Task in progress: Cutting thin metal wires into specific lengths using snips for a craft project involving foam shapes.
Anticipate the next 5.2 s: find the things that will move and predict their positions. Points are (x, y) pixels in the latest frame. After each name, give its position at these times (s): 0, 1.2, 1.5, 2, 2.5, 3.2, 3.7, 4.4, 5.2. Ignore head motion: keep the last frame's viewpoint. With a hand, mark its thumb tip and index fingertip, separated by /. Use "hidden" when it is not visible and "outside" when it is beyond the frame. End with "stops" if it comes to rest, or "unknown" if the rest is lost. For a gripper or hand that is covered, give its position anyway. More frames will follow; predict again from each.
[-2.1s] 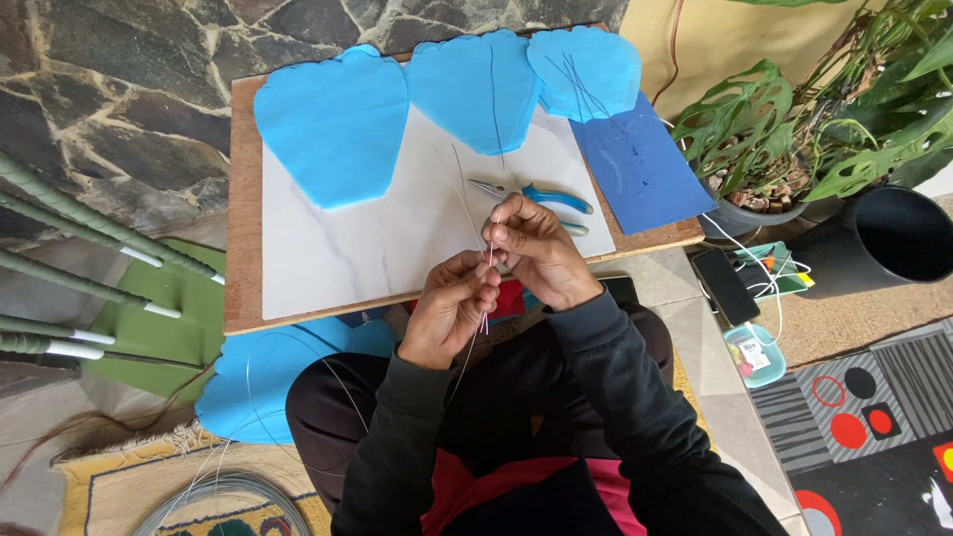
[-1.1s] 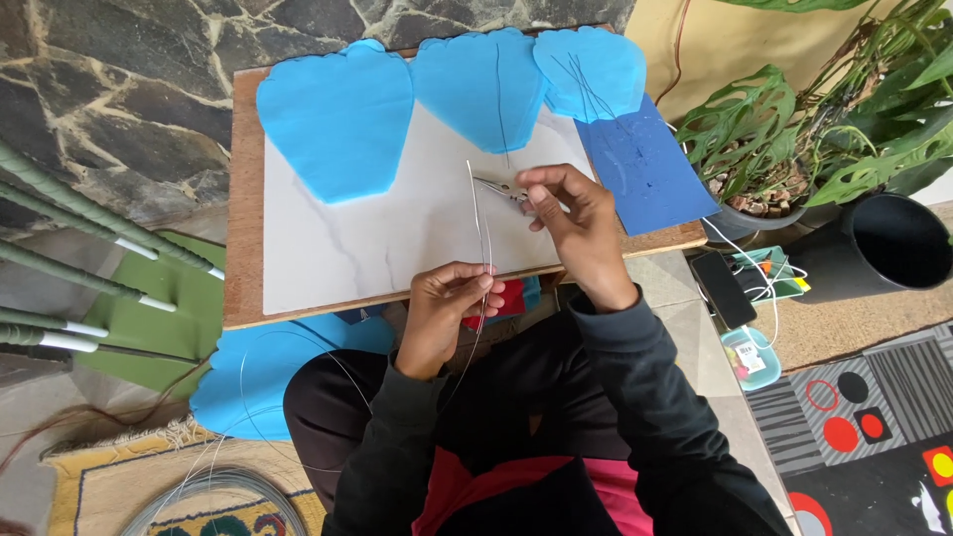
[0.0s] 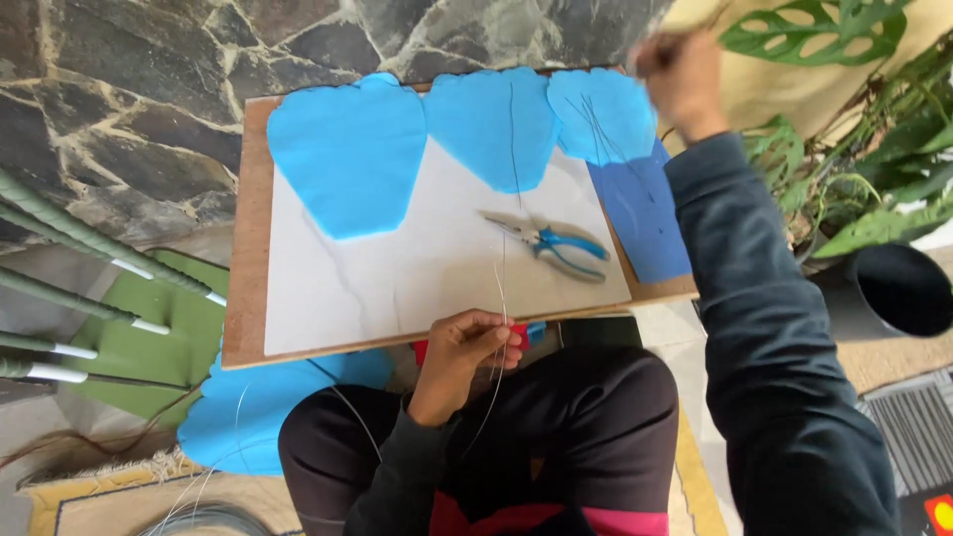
bunch of thin silver wires: (503, 313) (490, 318) (494, 330) (505, 329) (517, 327) (512, 312) (502, 303) (487, 292) (522, 241)
left hand: (506, 332)/(511, 326) (497, 354)/(506, 349) (498, 367)/(508, 364) (509, 373)/(517, 369) (515, 370)/(517, 361) (504, 358)/(507, 344) (499, 342)/(500, 330) (481, 353)/(485, 340) (521, 307)/(521, 306)
right hand: (650, 57)/(641, 51) (487, 284)/(477, 277) (486, 291)/(479, 277) (498, 289)/(490, 275) (516, 285)/(513, 277) (518, 266)/(517, 261) (505, 255)/(504, 253) (487, 243)/(484, 239) (521, 182)/(517, 169)

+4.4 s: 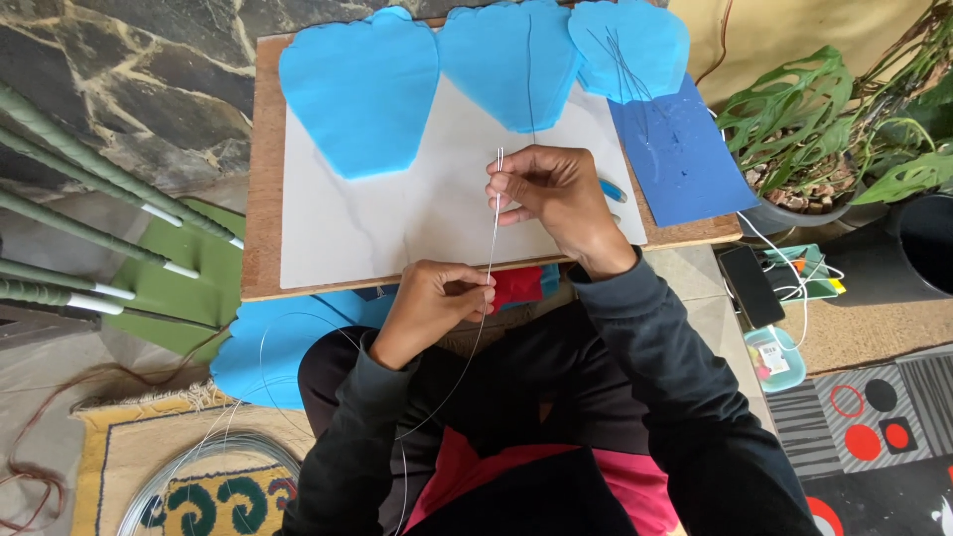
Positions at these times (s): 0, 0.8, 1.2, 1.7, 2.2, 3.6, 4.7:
blue and grey needle-nose pliers: (573, 179) (573, 179) (563, 180) (561, 202) (495, 327) (446, 332) (451, 325)
bunch of thin silver wires: (494, 231) (528, 173) (464, 119) (318, 231) (388, 255) (344, 346) (346, 349)
left hand: (488, 293)/(493, 281) (528, 244)/(527, 244) (496, 178)/(494, 172) (358, 235)/(360, 232) (421, 233)/(422, 228) (396, 306)/(398, 311) (399, 307)/(404, 315)
right hand: (493, 176)/(490, 174) (527, 107)/(522, 91) (563, 218)/(574, 189) (573, 208)/(560, 219) (499, 381)/(480, 355) (453, 390)/(446, 371) (457, 384)/(452, 367)

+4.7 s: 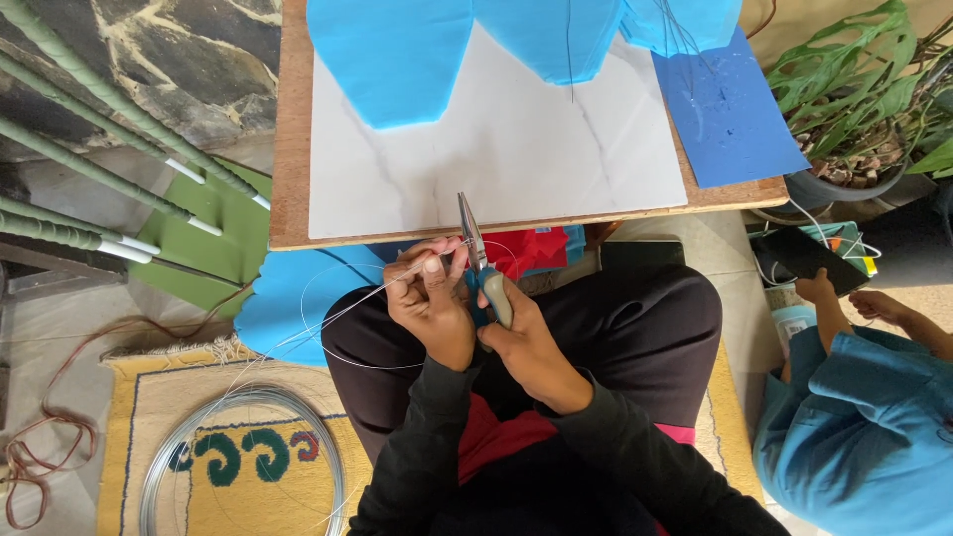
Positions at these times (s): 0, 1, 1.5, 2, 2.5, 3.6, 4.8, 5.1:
blue and grey needle-nose pliers: (479, 268) (494, 209) (500, 155) (496, 122) (505, 118) (477, 109) (511, 133) (554, 181)
bunch of thin silver wires: (372, 292) (411, 223) (404, 167) (414, 138) (402, 107) (416, 124) (462, 65) (438, 71)
left hand: (426, 253)/(430, 260) (442, 193)/(447, 202) (455, 135)/(462, 141) (463, 105)/(470, 105) (449, 94)/(455, 100) (454, 77)/(471, 93) (502, 133)/(505, 130) (477, 127)/(474, 127)
right hand: (480, 333)/(476, 316) (486, 244)/(494, 229) (475, 188)/(485, 199) (489, 151)/(498, 169) (489, 136)/(488, 161) (481, 134)/(494, 138) (500, 147)/(486, 172) (547, 200)/(534, 194)

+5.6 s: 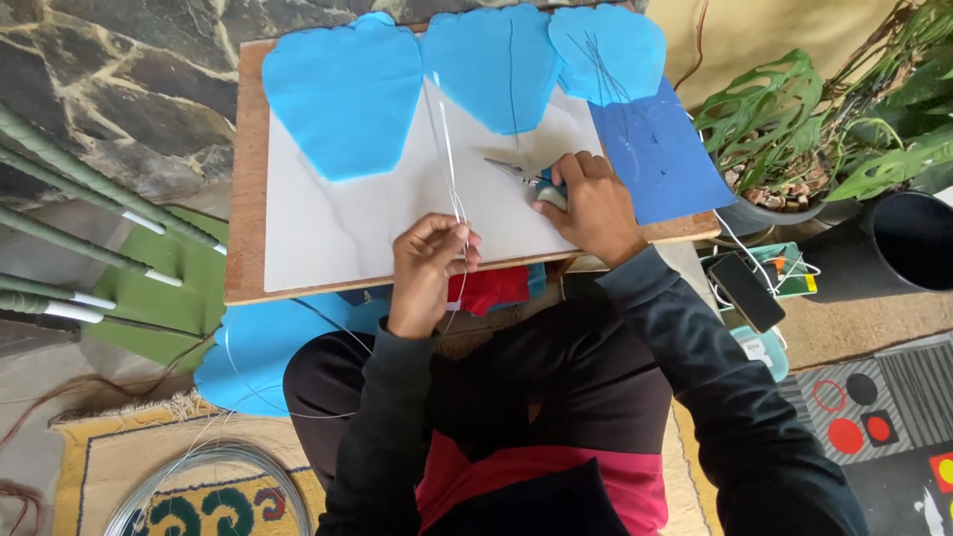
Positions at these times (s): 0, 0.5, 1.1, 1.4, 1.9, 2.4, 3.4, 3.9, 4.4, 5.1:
bunch of thin silver wires: (450, 171) (470, 184) (483, 201) (508, 206) (512, 209) (503, 256) (515, 259) (518, 258) (513, 268) (501, 274)
left hand: (463, 227)/(465, 226) (480, 239)/(477, 236) (484, 250)/(486, 256) (496, 266)/(494, 271) (501, 277)/(497, 281) (499, 299)/(500, 301) (510, 308)/(511, 304) (507, 309)/(508, 305) (511, 298)/(510, 286) (501, 281)/(505, 274)
right hand: (539, 207)/(559, 182) (509, 209)/(509, 205) (495, 235)/(493, 235) (515, 257)/(510, 249) (519, 254)/(519, 239) (536, 200)/(533, 197) (521, 211)/(517, 200) (524, 213)/(523, 213) (516, 217)/(513, 218) (511, 225)/(503, 228)

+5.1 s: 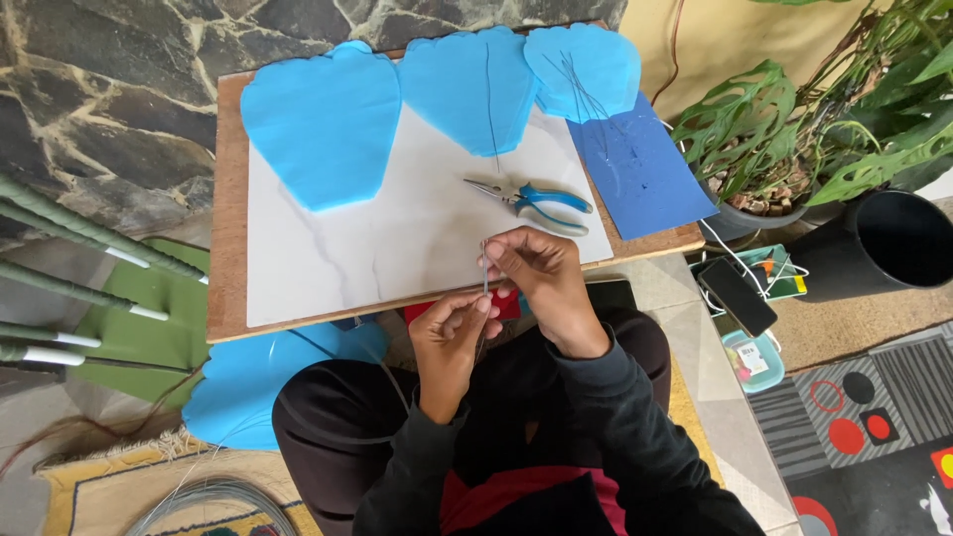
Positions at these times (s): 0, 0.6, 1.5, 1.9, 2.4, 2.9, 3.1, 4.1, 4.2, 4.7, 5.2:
bunch of thin silver wires: (485, 295) (488, 299) (491, 301) (489, 300) (492, 302) (492, 304) (488, 276) (408, 150) (404, 149) (426, 162) (387, 160)
left hand: (486, 302)/(489, 294) (486, 302)/(491, 299) (488, 304)/(494, 297) (485, 306)/(492, 299) (484, 307)/(494, 306) (494, 318)/(495, 310) (483, 327)/(483, 318) (441, 192)/(441, 190) (441, 195)/(442, 192) (449, 201)/(452, 195) (405, 220)/(410, 214)
right hand: (492, 246)/(485, 250) (491, 249)/(486, 259) (484, 267)/(486, 260) (485, 261)/(485, 260) (493, 258)/(490, 262) (486, 247)/(488, 250) (488, 205)/(490, 213) (485, 275)/(475, 235) (487, 277)/(471, 240) (487, 282)/(466, 249) (544, 235)/(551, 205)

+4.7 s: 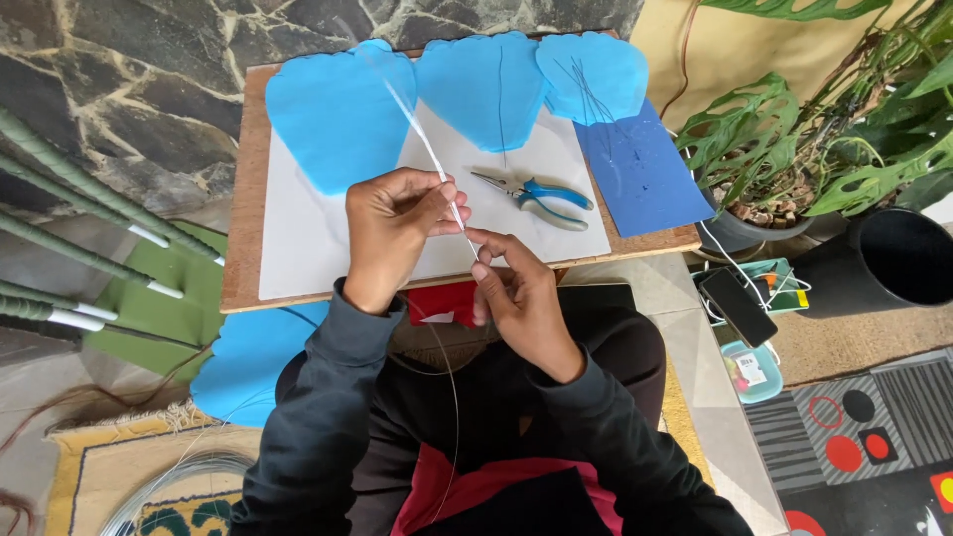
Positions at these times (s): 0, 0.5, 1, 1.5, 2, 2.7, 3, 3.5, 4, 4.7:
blue and grey needle-nose pliers: (530, 192) (533, 194) (536, 257) (434, 323) (423, 327) (427, 322) (430, 318) (430, 317) (439, 304) (451, 290)
bunch of thin silver wires: (429, 149) (394, 149) (408, 47) (300, 244) (307, 315) (320, 335) (324, 335) (329, 335) (332, 334) (345, 309)
left hand: (450, 187)/(453, 182) (409, 207)/(413, 201) (437, 97)/(433, 94) (365, 248)/(365, 246) (360, 298)/(364, 299) (376, 304)/(377, 310) (374, 304)/(378, 309) (376, 304)/(379, 307) (382, 296)/(384, 301) (394, 275)/(396, 282)
right hand: (482, 264)/(464, 232) (544, 230)/(551, 201) (523, 292)/(514, 273) (429, 370)/(429, 343) (428, 380)/(421, 364) (424, 377)/(421, 357) (431, 376)/(428, 353) (434, 378)/(424, 349) (436, 326)/(453, 316) (428, 312)/(432, 322)

